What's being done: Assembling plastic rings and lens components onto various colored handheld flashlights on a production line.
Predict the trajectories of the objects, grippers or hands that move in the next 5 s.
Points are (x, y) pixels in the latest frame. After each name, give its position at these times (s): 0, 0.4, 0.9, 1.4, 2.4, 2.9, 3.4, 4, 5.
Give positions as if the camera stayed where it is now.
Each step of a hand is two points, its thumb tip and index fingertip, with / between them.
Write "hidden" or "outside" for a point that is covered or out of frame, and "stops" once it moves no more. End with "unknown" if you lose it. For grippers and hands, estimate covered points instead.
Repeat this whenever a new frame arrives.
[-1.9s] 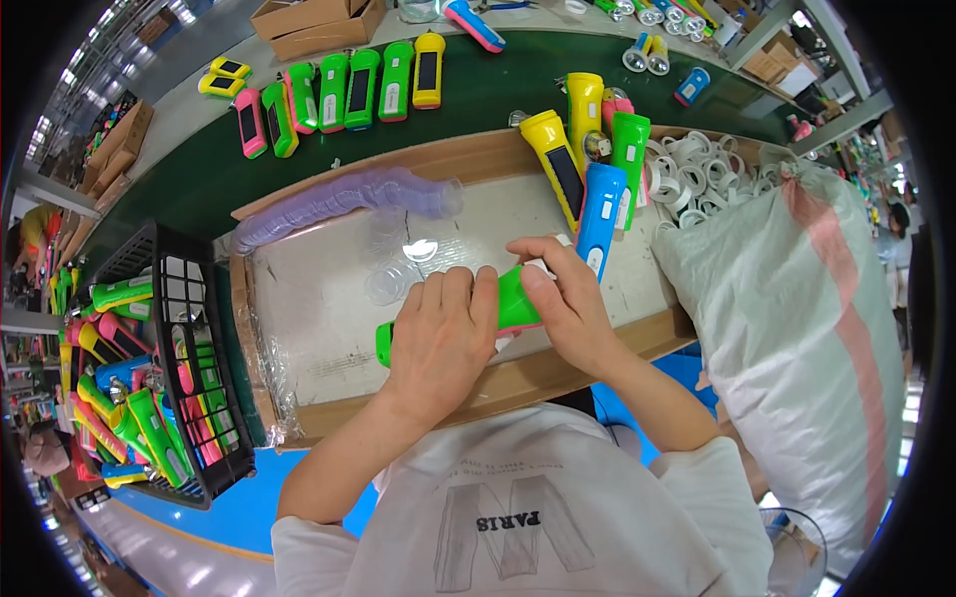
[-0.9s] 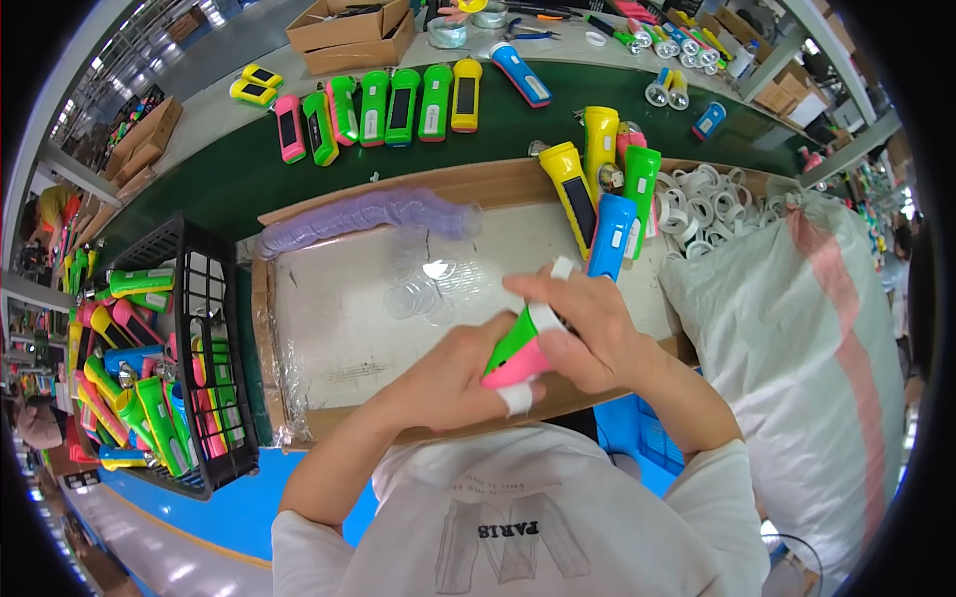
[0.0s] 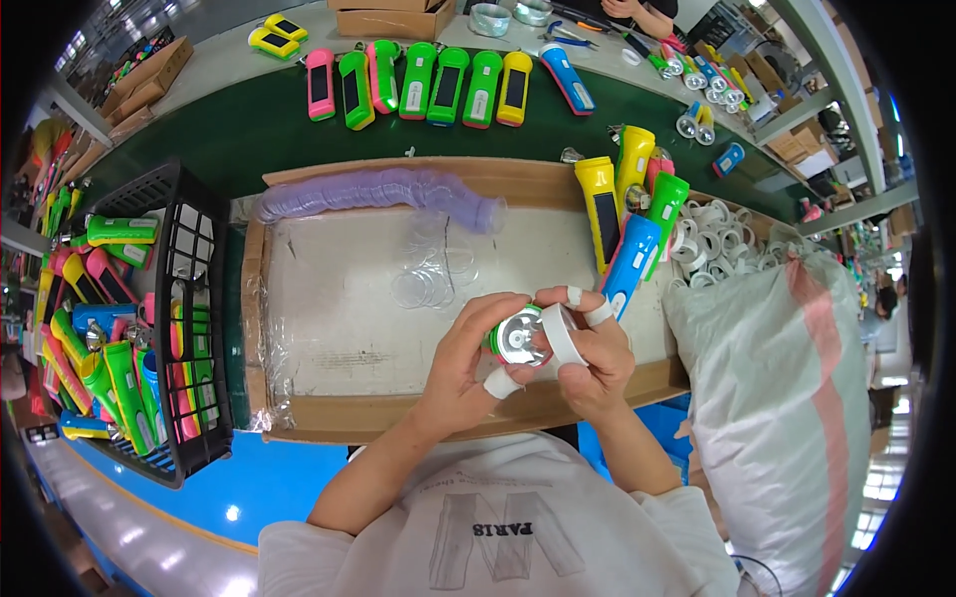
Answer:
green and pink flashlight: (505, 339) (503, 327) (520, 321) (529, 328) (524, 332) (512, 338) (507, 335) (520, 339) (522, 336)
white plastic ring: (560, 337) (548, 331) (557, 321) (552, 330) (559, 333) (547, 347) (548, 349) (584, 369) (578, 349)
left hand: (535, 380)/(520, 299) (533, 351)/(521, 289) (528, 335)/(535, 285) (521, 361)/(556, 323) (558, 366)/(569, 350) (549, 374)/(550, 369) (546, 381)/(560, 365) (563, 388)/(569, 377) (562, 382)/(581, 362)
right hand: (544, 369)/(540, 334) (543, 379)/(547, 337) (544, 374)/(556, 326) (523, 381)/(556, 330) (599, 374)/(567, 308) (581, 378)/(554, 318) (578, 387)/(542, 341) (606, 394)/(591, 330) (586, 395)/(590, 317)

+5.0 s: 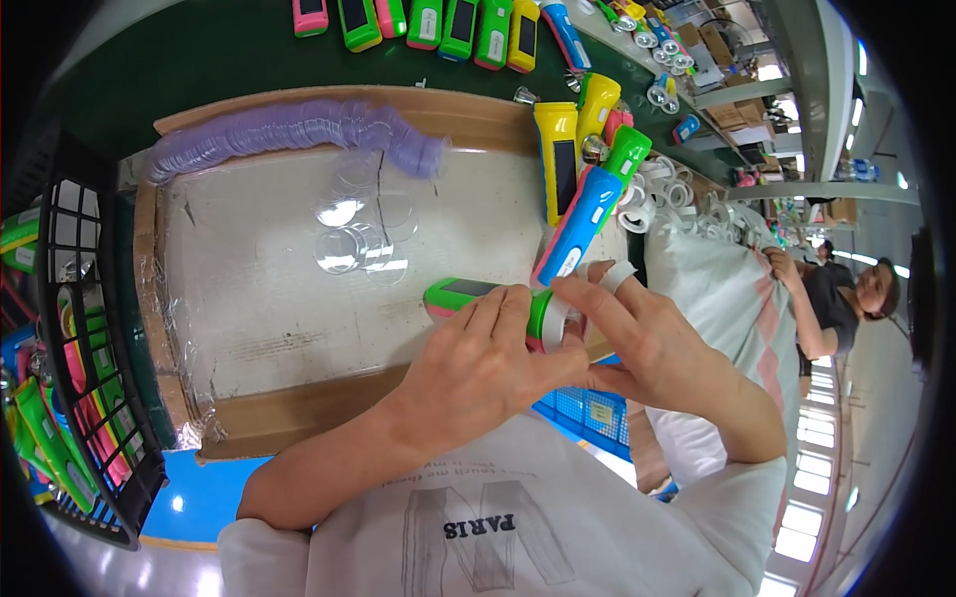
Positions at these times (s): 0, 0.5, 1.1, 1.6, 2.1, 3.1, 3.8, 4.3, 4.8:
green and pink flashlight: (487, 304) (553, 318) (488, 318) (475, 329) (483, 318) (484, 313) (489, 344) (481, 345) (488, 338)
white plastic ring: (556, 321) (603, 292) (561, 299) (534, 326) (529, 319) (566, 313) (530, 326) (518, 342) (526, 335)
left hand: (535, 356)/(559, 335) (549, 358)/(555, 297) (496, 357)/(504, 269) (496, 361)/(508, 295) (499, 346)/(503, 282) (456, 351)/(503, 320) (451, 353)/(501, 322) (501, 376)/(500, 312) (498, 385)/(487, 316)
right hand: (564, 370)/(573, 287) (585, 324)/(593, 264) (577, 336)/(533, 312) (538, 366)/(529, 325) (511, 369)/(530, 311) (590, 360)/(537, 317) (522, 371)/(523, 313) (507, 393)/(515, 332) (510, 391)/(520, 337)

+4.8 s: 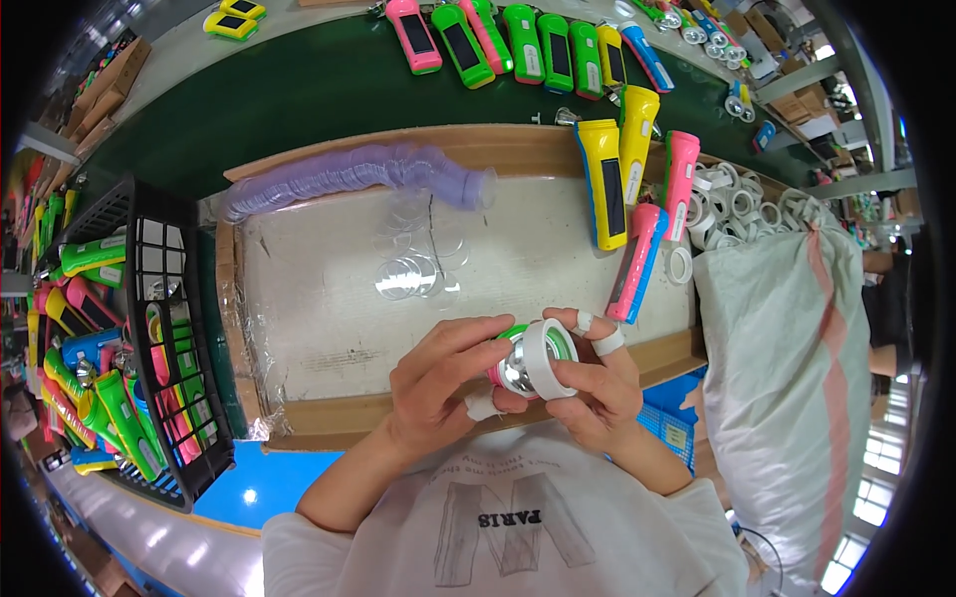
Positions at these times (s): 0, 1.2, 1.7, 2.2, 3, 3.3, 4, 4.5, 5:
green and pink flashlight: (511, 360) (488, 368) (489, 376) (486, 373) (491, 374) (491, 369) (527, 344) (525, 227) (373, 36)
white plastic ring: (550, 358) (543, 377) (558, 394) (553, 388) (558, 386) (557, 374) (568, 316) (580, 198) outside
pink and green solar flashlight: (414, 34) (414, 34) (414, 34) (414, 34) (414, 34) (414, 34) (414, 34) (414, 34) (513, 19)
left hand: (522, 404)/(507, 340) (546, 410)/(547, 397) (542, 403)/(558, 400) (537, 408)/(571, 397) (541, 404)/(564, 399) (548, 397)/(567, 387) (556, 354)/(551, 303) (534, 258)/(509, 196) (527, 63)/(493, 23)
right hand: (533, 411)/(541, 360) (586, 410)/(531, 375) (582, 427)/(568, 355) (576, 426)/(570, 367) (570, 426)/(574, 353) (572, 411)/(577, 345) (553, 299)/(563, 281) (607, 231)/(608, 215) (656, 267)/(666, 261)

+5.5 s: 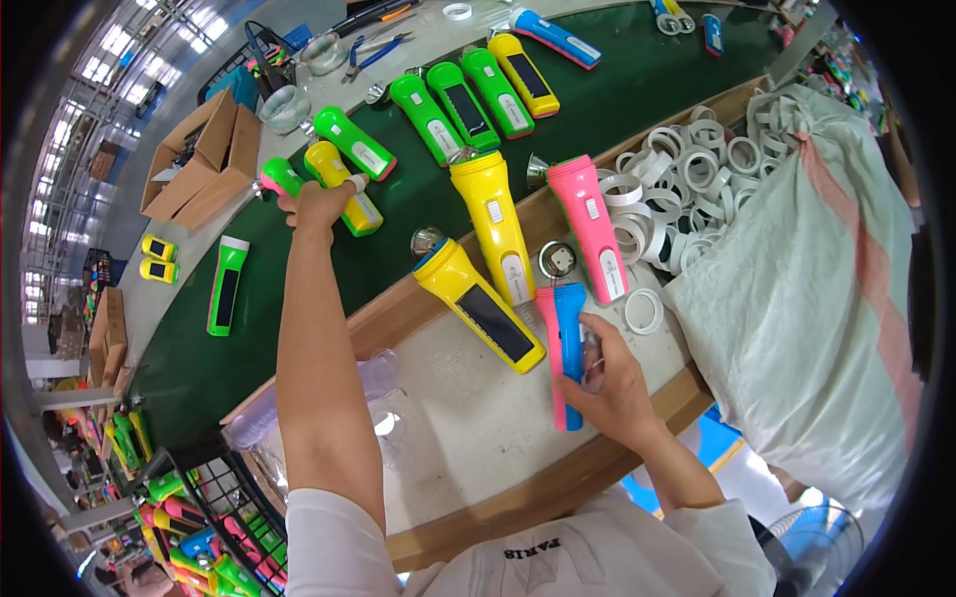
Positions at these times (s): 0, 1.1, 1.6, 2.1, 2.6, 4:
blue and pink flashlight: (565, 355) (548, 237) stops
pink and green solar flashlight: (291, 187) (306, 172) (273, 227) (566, 365) (609, 433) (440, 508)
yellow and green flashlight: (344, 190) (351, 216) (351, 347) (492, 352) (526, 379) (526, 379)
green and pink flashlight: (356, 143) (369, 146) (301, 220) (398, 299) (393, 327) (393, 327)
white plastic ring: (642, 310) (642, 306) (637, 301) (567, 428) (476, 482) hidden
silver reflector cup: hidden hidden hidden hidden (650, 365) (376, 546)
left hand: (365, 174)/(317, 188) (379, 181)/(347, 147) (339, 279)/(315, 223) (409, 377)/(398, 341) (375, 406)/(377, 397) (458, 551)/(456, 548)
right hand: (566, 379)/(588, 317) (620, 348)/(632, 316) (622, 329)/(634, 311) (567, 458)/(570, 441) (491, 501)/(478, 481) (414, 530)/(392, 507)

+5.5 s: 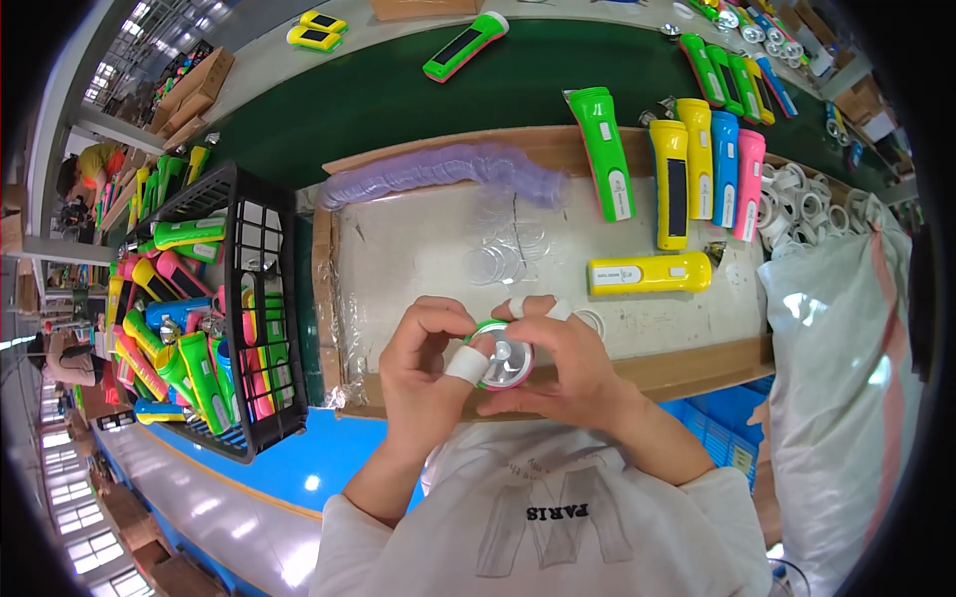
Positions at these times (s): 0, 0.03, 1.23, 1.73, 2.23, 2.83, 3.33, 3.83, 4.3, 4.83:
pink and green solar flashlight: (499, 355) (500, 355) (511, 357) (510, 367) (509, 351) (522, 346) stops
white plastic ring: (589, 324) (589, 324) (589, 324) (580, 332) (576, 328) (541, 351) (552, 356) (571, 361) (573, 372) (586, 370)
silver reflector cup: (503, 360) (505, 360) (501, 355) (501, 364) (500, 352) (525, 351) (517, 356) hidden hidden hidden
left hand: (491, 348)/(477, 335) (489, 349)/(477, 335) (513, 388)/(491, 341) (530, 406)/(508, 373) (536, 385)/(510, 354) (522, 375)/(507, 341) (518, 383)/(530, 361) (547, 382)/(545, 373) (540, 390)/(539, 381) (548, 391)/(541, 389)
right hand: (483, 414)/(496, 323) (484, 413)/(503, 329) (506, 395)/(522, 342) (552, 384)/(562, 313) (571, 369)/(558, 310) (520, 408)/(528, 353) (510, 406)/(536, 359) (574, 392)/(502, 366) (567, 400)/(517, 341) (574, 402)/(536, 331)

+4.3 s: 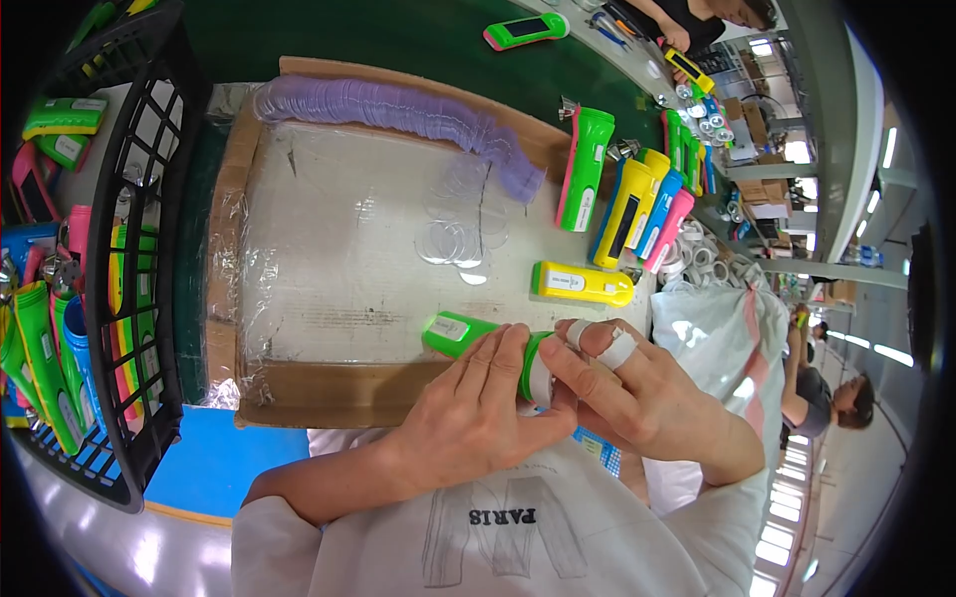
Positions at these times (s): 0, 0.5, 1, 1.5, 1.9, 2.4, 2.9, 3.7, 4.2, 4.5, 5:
right hand: (568, 401)/(552, 344) (562, 402)/(556, 334) (584, 406)/(539, 374) (560, 397)/(570, 327) (574, 402)/(543, 364) (579, 390)/(567, 317) (585, 382)/(565, 336) (583, 391)/(559, 350) (576, 398)/(563, 348) (575, 404)/(548, 383) (569, 400)/(545, 360)

